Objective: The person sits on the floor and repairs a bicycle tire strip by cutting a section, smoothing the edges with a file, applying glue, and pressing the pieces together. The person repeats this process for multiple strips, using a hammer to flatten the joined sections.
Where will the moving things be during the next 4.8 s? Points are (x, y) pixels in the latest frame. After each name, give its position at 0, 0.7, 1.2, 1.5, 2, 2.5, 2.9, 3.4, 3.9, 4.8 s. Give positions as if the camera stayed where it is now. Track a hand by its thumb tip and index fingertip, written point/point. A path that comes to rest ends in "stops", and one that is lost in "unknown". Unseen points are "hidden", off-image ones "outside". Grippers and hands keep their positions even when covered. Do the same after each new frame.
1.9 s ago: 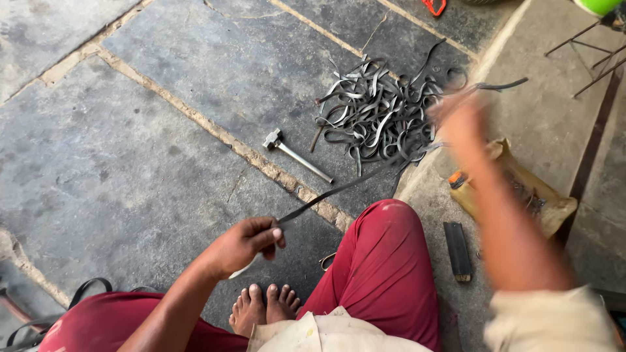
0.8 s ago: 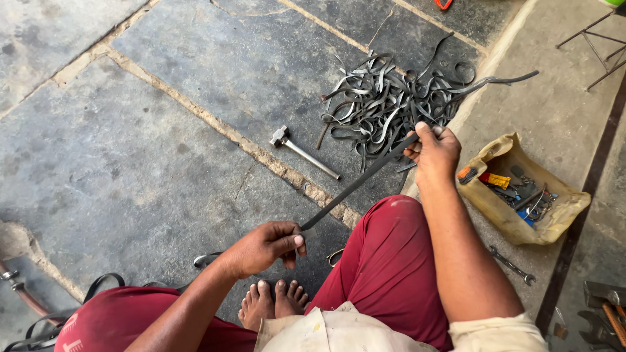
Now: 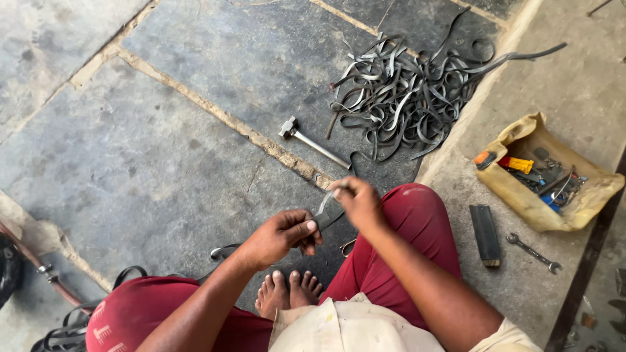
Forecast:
long black rubber strip: (325, 207) (332, 193) (329, 192) (326, 195) (336, 195) (337, 198) (337, 196) (326, 202) (328, 205) (325, 200)
left hand: (312, 222)/(314, 236) (327, 198)/(331, 205) (325, 197)/(330, 204) (314, 185)/(311, 175) (332, 195)/(335, 201) (331, 198)/(337, 205) (331, 198)/(335, 205) (314, 189)/(323, 186) (318, 184)/(339, 195) (322, 202)/(328, 211)
right hand: (337, 194)/(331, 190) (336, 192)/(334, 197) (332, 193)/(330, 201) (331, 193)/(333, 191) (338, 192)/(336, 194) (334, 188)/(336, 196) (348, 178)/(340, 195) (333, 191)/(338, 192) (330, 197)/(331, 198) (328, 188)/(332, 196)

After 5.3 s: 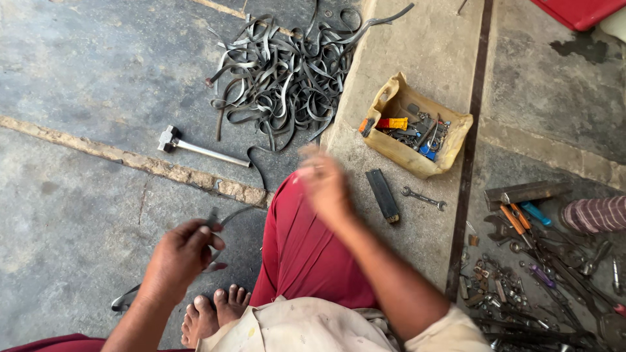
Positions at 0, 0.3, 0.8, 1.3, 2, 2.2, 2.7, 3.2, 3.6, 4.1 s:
long black rubber strip: (217, 226) (225, 222) (219, 219) (216, 219) (232, 219) (213, 224) (226, 219) (224, 212) (227, 217) (233, 224)
dark sanding block file: (382, 196) (381, 188) (354, 158) (260, 220) (239, 184) (225, 263) (232, 222) (237, 197) (240, 210) (252, 186)
left hand: (207, 229)/(220, 231) (219, 226)/(225, 228) (213, 226)/(209, 193) (211, 225)/(216, 217) (226, 231)/(228, 223) (219, 233)/(221, 226) (231, 237)/(235, 231) (232, 236)/(236, 225) (235, 243)/(241, 233) (236, 242)/(244, 230)
right hand: (305, 170)/(302, 171) (378, 187)/(395, 179) (342, 169)/(354, 144) (262, 203)/(252, 198) (236, 174)/(254, 134) (225, 233)/(228, 187) (231, 196)/(239, 159) (242, 180)/(253, 143) (243, 190)/(253, 154) (254, 179)/(270, 143)

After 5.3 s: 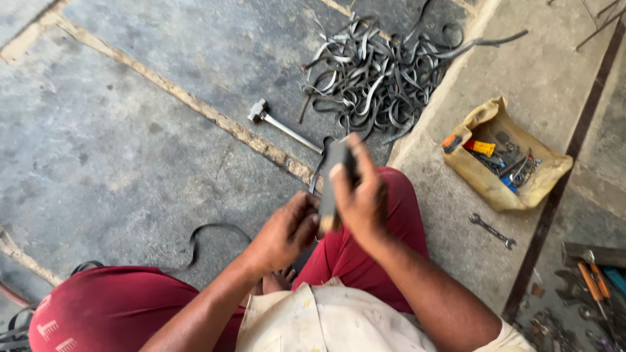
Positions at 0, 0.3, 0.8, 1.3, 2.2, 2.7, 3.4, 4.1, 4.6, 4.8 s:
long black rubber strip: (313, 196) (311, 192) (308, 201) (314, 194) (304, 204) (307, 208) (305, 214) (312, 198) (310, 221) (312, 206)
dark sanding block file: (335, 185) (317, 245) (325, 206) (338, 183) (346, 198) (332, 198) (340, 202) (348, 177) (335, 215) (329, 202)
left hand: (315, 219)/(318, 215) (303, 211)/(306, 207) (308, 218)/(315, 211) (315, 219)/(324, 208) (295, 207)/(300, 178) (304, 213)/(311, 187) (294, 206)/(297, 202) (308, 215)/(313, 209) (298, 213)/(303, 206) (311, 220)/(316, 213)
right hand: (339, 173)/(355, 141) (316, 223)/(326, 181) (326, 189)/(338, 155) (338, 169)/(356, 138) (335, 196)/(336, 170) (316, 204)/(321, 173) (335, 199)/(340, 164) (341, 178)/(365, 149) (329, 191)/(350, 153) (329, 186)/(346, 153)

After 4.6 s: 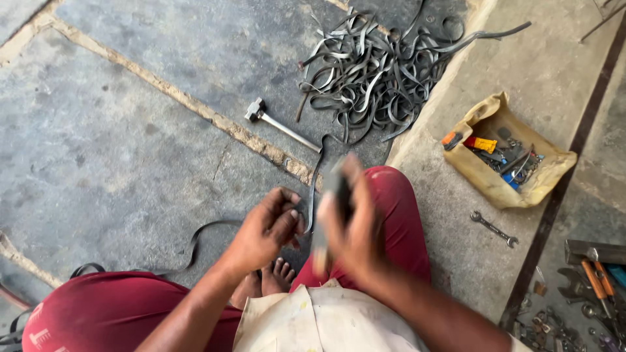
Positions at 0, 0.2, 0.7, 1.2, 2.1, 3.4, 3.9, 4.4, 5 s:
long black rubber strip: (307, 223) (309, 207) (312, 198) (312, 201) (310, 203) (312, 202) (309, 209) (302, 208) (285, 189)
dark sanding block file: (331, 217) (326, 203) (335, 183) (353, 173) (340, 194) (348, 177) (342, 207) (321, 247) (440, 206)
left hand: (294, 215)/(299, 207) (307, 221)/(313, 214) (309, 222)/(316, 214) (309, 226)/(319, 215) (304, 224)/(311, 213) (308, 221)/(314, 212) (302, 220)/(310, 209) (301, 219)/(311, 205) (278, 192)/(279, 171)
right hand: (324, 193)/(346, 153) (325, 187)/(343, 153) (333, 171)/(356, 139) (346, 165)/(372, 136) (340, 188)/(362, 156) (344, 181)/(369, 152) (336, 178)/(366, 138) (319, 212)/(340, 167) (430, 207)/(448, 177)

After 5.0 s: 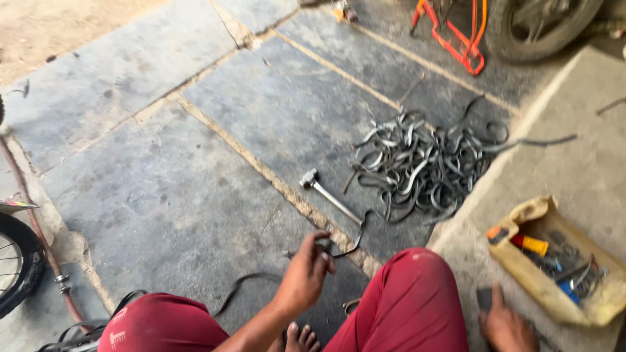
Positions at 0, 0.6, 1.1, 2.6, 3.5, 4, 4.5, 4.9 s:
long black rubber strip: (328, 252) (340, 256) (347, 266) (361, 275) (351, 253) (353, 260) (348, 270) (354, 277)
dark sanding block file: (486, 305) (491, 321) stops
yellow and red glue tube: (530, 243) (530, 243) (530, 243) hidden (361, 265) (359, 279) (359, 281) (353, 281)
left hand: (321, 254)/(325, 235) (333, 269)/(334, 233) (335, 276)/(337, 247) (360, 278)/(362, 291) (346, 255)/(359, 257) (349, 265)/(360, 271) (341, 269)/(349, 275) (337, 267)/(347, 274)
right hand: (475, 304)/(495, 274) (372, 234)/(385, 216) (339, 271)/(341, 269) (502, 243)/(509, 235) (368, 267)/(375, 253) (370, 275)/(373, 256) (368, 276)/(368, 263) (442, 277)/(441, 269)

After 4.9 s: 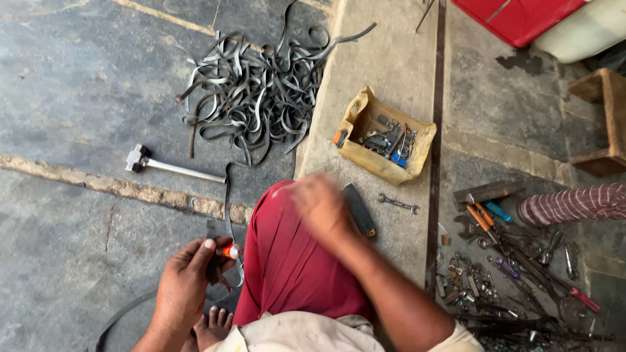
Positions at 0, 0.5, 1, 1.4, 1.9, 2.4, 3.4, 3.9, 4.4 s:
long black rubber strip: (233, 242) (223, 229) (211, 229) (213, 235) (218, 239) (220, 238) (226, 236) (222, 235) (216, 241)
yellow and red glue tube: (227, 251) (231, 245) (244, 209) (235, 196) (222, 212) (224, 212) (221, 213) (287, 166) (376, 208)
left hand: (209, 243)/(225, 243) (221, 237)/(239, 236) (208, 240)/(226, 237) (209, 243)/(225, 248) (214, 245)/(228, 240) (216, 246)/(229, 237) (218, 246)/(231, 236) (214, 249)/(222, 238) (209, 251)/(213, 246)
right hand: (309, 199)/(306, 193) (321, 189)/(319, 185) (259, 195)/(253, 203) (251, 187)/(250, 181) (235, 204)/(240, 193) (235, 205)/(244, 192) (232, 208)/(241, 193) (293, 159)/(293, 149) (382, 203)/(384, 197)

